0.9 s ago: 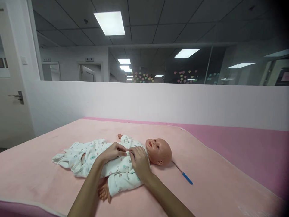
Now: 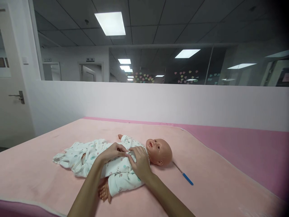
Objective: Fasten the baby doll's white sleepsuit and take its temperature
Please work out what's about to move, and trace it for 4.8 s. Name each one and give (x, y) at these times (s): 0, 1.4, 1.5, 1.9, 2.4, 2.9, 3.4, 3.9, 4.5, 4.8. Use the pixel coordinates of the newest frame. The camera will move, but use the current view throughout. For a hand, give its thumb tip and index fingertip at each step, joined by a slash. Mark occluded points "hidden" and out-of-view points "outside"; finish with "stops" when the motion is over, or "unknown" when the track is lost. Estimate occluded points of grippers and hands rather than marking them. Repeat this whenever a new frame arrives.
left hand: (128, 156)/(129, 155) (127, 155)/(126, 155) (127, 155)/(126, 156) (126, 154)/(127, 155) (124, 152)/(127, 153) (127, 153)/(129, 152) (120, 154)/(121, 152) (117, 157)/(120, 155) (114, 156)/(116, 154) (114, 156)/(117, 153)
right hand: (130, 155)/(129, 152) (131, 153)/(127, 154) (131, 153)/(127, 154) (130, 153)/(127, 154) (128, 155)/(126, 151) (129, 155)/(127, 154) (129, 156)/(129, 155) (121, 155)/(122, 155) (115, 159)/(115, 155) (116, 158)/(116, 158)

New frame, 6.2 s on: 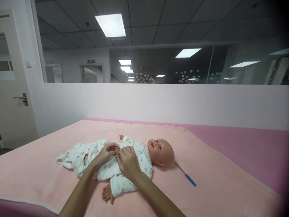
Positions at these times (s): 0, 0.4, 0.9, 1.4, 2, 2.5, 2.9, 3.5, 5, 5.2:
left hand: (118, 153)/(120, 149) (119, 152)/(121, 150) (119, 160)/(122, 152) (120, 158)/(115, 154) (117, 158)/(114, 154) (116, 158)/(114, 154) (116, 157)/(116, 153) (118, 158)/(119, 154) stops

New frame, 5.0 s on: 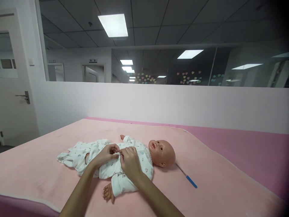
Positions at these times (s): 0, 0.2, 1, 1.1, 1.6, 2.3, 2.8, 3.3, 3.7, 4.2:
right hand: (123, 155)/(120, 155) (123, 155)/(120, 156) (124, 155)/(119, 157) (124, 155)/(119, 156) (123, 154)/(119, 155) (120, 156)/(118, 152) (120, 157)/(118, 152) (120, 157)/(118, 155) (145, 137)/(143, 134) (159, 138)/(158, 139)

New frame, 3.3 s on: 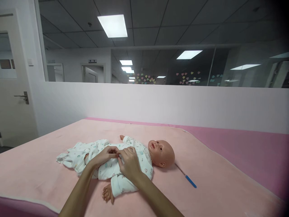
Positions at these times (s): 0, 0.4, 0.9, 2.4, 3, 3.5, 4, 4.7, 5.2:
thermometer with blue cap: (186, 176) (186, 176) (186, 176) hidden hidden hidden (175, 148) stops
right hand: (120, 157)/(117, 155) (145, 137)/(143, 135) (158, 138)/(157, 139) (161, 147)/(161, 148) (172, 146)/(175, 145) (177, 145)/(176, 145) (178, 139)/(178, 141) (173, 141)/(175, 140) (178, 148)/(178, 145)

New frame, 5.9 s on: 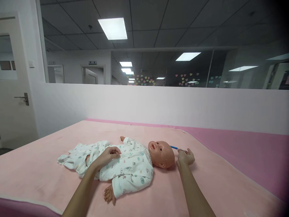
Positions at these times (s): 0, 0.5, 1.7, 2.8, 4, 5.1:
thermometer with blue cap: (181, 150) (186, 152) (185, 150) (141, 142) (145, 135) hidden
right hand: (178, 149)/(188, 149) (183, 145)/(178, 145) (180, 144)/(179, 146) (141, 145)/(135, 139) (145, 124)/(151, 132) (136, 134)/(141, 145)

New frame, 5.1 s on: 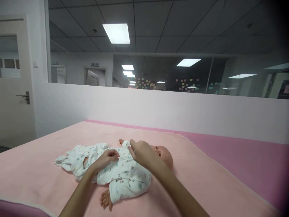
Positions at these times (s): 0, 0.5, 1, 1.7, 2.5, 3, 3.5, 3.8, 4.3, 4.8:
thermometer with blue cap: hidden (138, 154) (136, 157) (137, 157) hidden hidden (172, 195) stops
left hand: (119, 159)/(119, 159) (119, 159)/(119, 159) (119, 159)/(119, 159) (122, 157)/(124, 158) (141, 159)/(140, 158) (141, 159)/(144, 159) (137, 159)/(138, 160) (137, 160)/(142, 158) (138, 159)/(141, 158) (139, 157)/(140, 158)
right hand: (135, 138)/(140, 150) (135, 151)/(135, 155) (134, 156)/(132, 156) (135, 155)/(133, 156) unknown

